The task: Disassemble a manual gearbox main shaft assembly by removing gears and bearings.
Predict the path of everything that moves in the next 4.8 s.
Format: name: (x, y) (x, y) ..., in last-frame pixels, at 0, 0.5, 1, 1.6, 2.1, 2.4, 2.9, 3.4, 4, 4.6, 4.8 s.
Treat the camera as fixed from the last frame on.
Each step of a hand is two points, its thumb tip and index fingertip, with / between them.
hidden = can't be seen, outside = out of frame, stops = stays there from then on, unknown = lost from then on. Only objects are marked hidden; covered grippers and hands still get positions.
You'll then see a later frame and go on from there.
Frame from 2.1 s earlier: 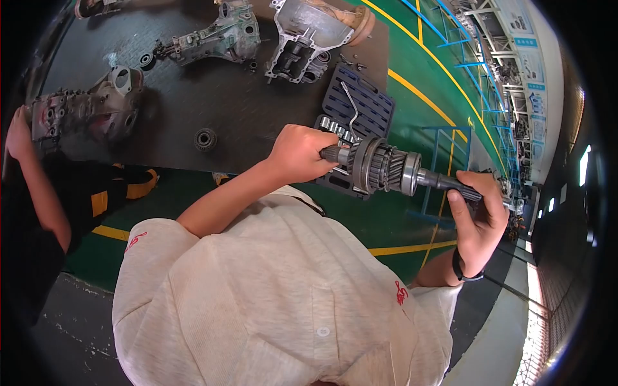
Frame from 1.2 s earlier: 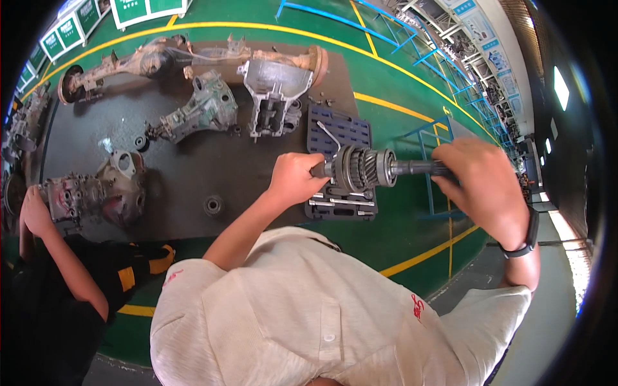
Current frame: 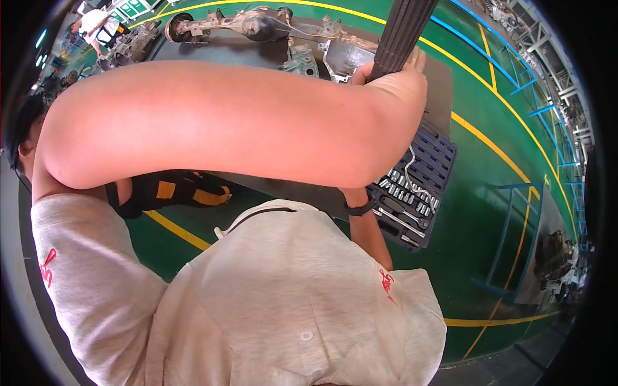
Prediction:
splined main shaft with gears: (391, 58) (430, 46) (461, 88) (458, 118) (454, 101) (409, 126) (416, 134) (423, 160) (419, 166) (428, 166) (429, 168)
left hand: (349, 121)/(347, 109) (360, 116)/(370, 98) (365, 163)/(368, 139) (370, 193)/(369, 178) (435, 203)/(431, 188) (289, 172)/(278, 169) (263, 159)/(248, 137) (274, 175)/(270, 154) (271, 172)/(269, 151) (271, 172)/(265, 154) (269, 171)/(262, 154)
right hand: (321, 157)/(335, 139) (335, 165)/(351, 138) (403, 104)/(408, 119) (394, 123)/(391, 135) (345, 152)/(353, 145) (331, 153)/(344, 139) (343, 149)/(355, 137) (347, 160)/(361, 140) (344, 163)/(358, 148) (351, 160)/(366, 142) (352, 160)/(367, 148)

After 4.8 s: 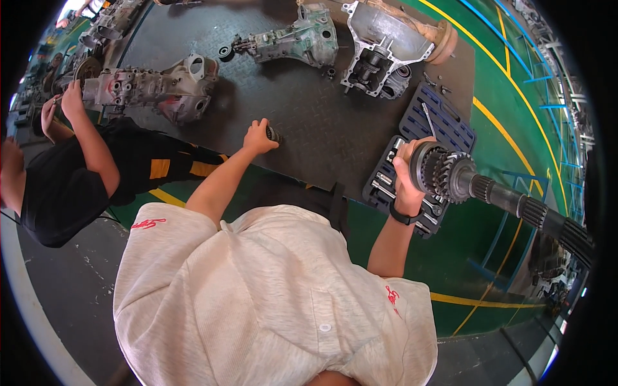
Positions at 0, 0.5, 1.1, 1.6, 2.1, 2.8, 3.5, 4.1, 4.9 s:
splined main shaft with gears: (478, 186) (477, 184) (478, 185) (479, 186) (465, 190) (467, 201) (457, 202) (451, 175) (423, 132)
helical gear with cone: (271, 133) (251, 140) (255, 141) (254, 143) (249, 145) stops
small steel gear: hidden (271, 139) (271, 139) (271, 139) (275, 139) (268, 125) (263, 123) stops
left hand: (275, 145)/(267, 126) (256, 153)/(248, 134) (257, 155)/(253, 134) (258, 156)/(253, 131) (275, 152)/(277, 129) (273, 140)/(270, 119) (266, 135)/(259, 113) (273, 147)/(277, 136) unknown
right hand: (392, 159)/(410, 145) (389, 155)/(410, 149) (385, 159)/(407, 154) (392, 164)/(413, 156) (385, 171)/(398, 144) (388, 179)/(390, 153) (381, 180)/(404, 156) (375, 171)/(397, 160) (366, 166)/(388, 142)

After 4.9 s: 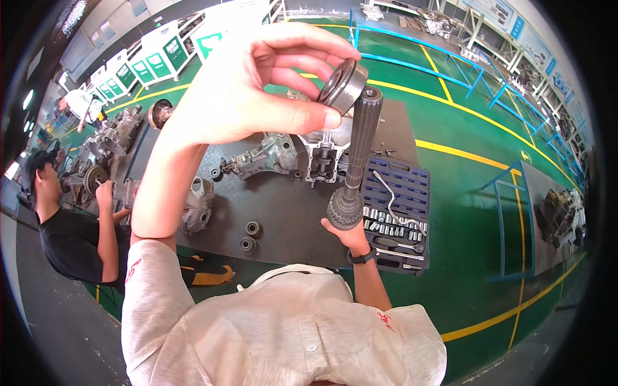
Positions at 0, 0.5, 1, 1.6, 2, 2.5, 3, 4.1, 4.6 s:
splined main shaft with gears: (351, 185) (384, 181) (370, 183) (356, 184) (359, 182) (350, 174) (338, 172) (354, 168) (349, 167)
ball bearing: (344, 88) (382, 104) (421, 125) (426, 121) (416, 143) (385, 161) (372, 154) (387, 149) (382, 147)
right hand: (322, 222)/(333, 202) (341, 218)/(351, 199) (342, 221)/(352, 201) (346, 217)/(354, 197) (348, 218)/(354, 198) (343, 217)/(348, 196) (339, 218)/(344, 195) (355, 212)/(361, 192) (356, 215)/(361, 198)

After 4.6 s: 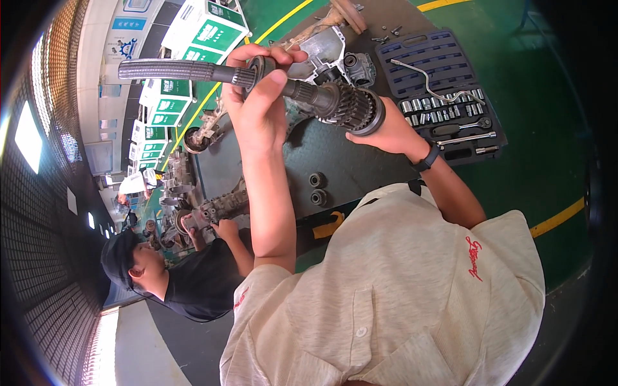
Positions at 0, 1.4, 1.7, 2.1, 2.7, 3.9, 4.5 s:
splined main shaft with gears: (307, 95) (311, 94) (300, 70) (292, 44) (307, 46) (323, 88) (316, 98)
ball bearing: (261, 77) (192, 101) (78, 239) (61, 245) (51, 256) hidden hidden
left hand: (281, 78)/(260, 52) (266, 104)/(262, 31) (244, 47)/(231, 11) (211, 14)/outside outside unknown
right hand: (350, 136)/(347, 114) (337, 155)/(330, 100) (325, 135)/(318, 94) (321, 113)/(316, 79) (330, 101)/(321, 76) (349, 167)/(320, 100) (340, 165)/(311, 103)

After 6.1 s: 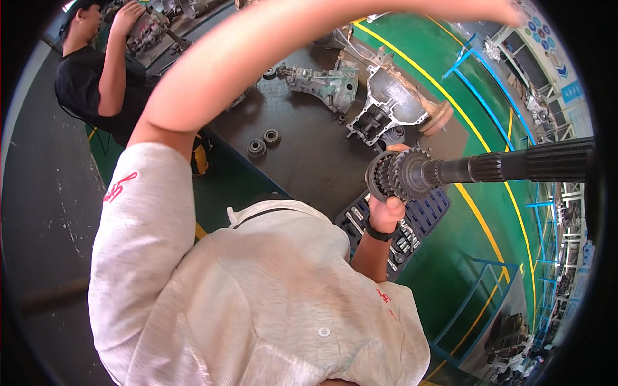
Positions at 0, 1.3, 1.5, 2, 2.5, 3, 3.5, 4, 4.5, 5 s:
splined main shaft with gears: (439, 173) (404, 183) (402, 179) (401, 177) (401, 182) (400, 182) (398, 179) (382, 167) (387, 178) (361, 173)
helical gear with cone: (256, 148) (256, 148) (256, 148) (258, 147) (257, 150) (254, 149) (254, 146) (268, 140) (298, 83) (262, 125)
left hand: (476, 39)/(464, 32) (304, 169)/(307, 158) (293, 159)/(291, 147) (257, 145)/(252, 144) (258, 149)/(253, 142) (254, 148)/(251, 144) (253, 146)/(256, 145) (262, 135)/(273, 135) (285, 68)/(302, 72) (256, 110)/(266, 115)
right hand: (390, 198)/(403, 151) (355, 188)/(372, 154) (358, 191)/(371, 155) (356, 189)/(371, 152) (354, 190)/(371, 154) (351, 184)/(373, 155) (349, 183)/(373, 152) (343, 190)/(361, 153) (346, 207)/(366, 164) (344, 219)/(367, 169)

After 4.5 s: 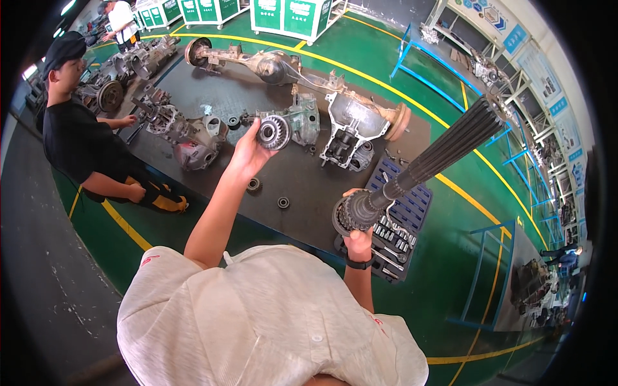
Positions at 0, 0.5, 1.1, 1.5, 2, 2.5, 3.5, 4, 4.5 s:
splined main shaft with gears: (379, 201) (358, 205) (400, 257) (412, 239) (421, 210) (428, 186) (424, 185) (391, 193) (365, 184)
helical gear with cone: (273, 132) (241, 175) (245, 204) (244, 199) (245, 199) (248, 199) (241, 166) (280, 55) (473, 20)
left hand: (258, 121)/(273, 120) (232, 162)/(242, 165) (235, 190)/(238, 197) (238, 189)/(239, 197) (237, 192)/(234, 199) (243, 191)/(234, 197) (232, 161)/(244, 165) (233, 50)/(287, 39) outside
right hand: (353, 236)/(356, 193) (356, 247)/(360, 199) (360, 271)/(367, 220) (356, 251)/(371, 205) (376, 226)/(380, 184) (381, 217)/(380, 175) (388, 221)/(377, 177) (364, 234)/(363, 190) (354, 228)/(351, 187)

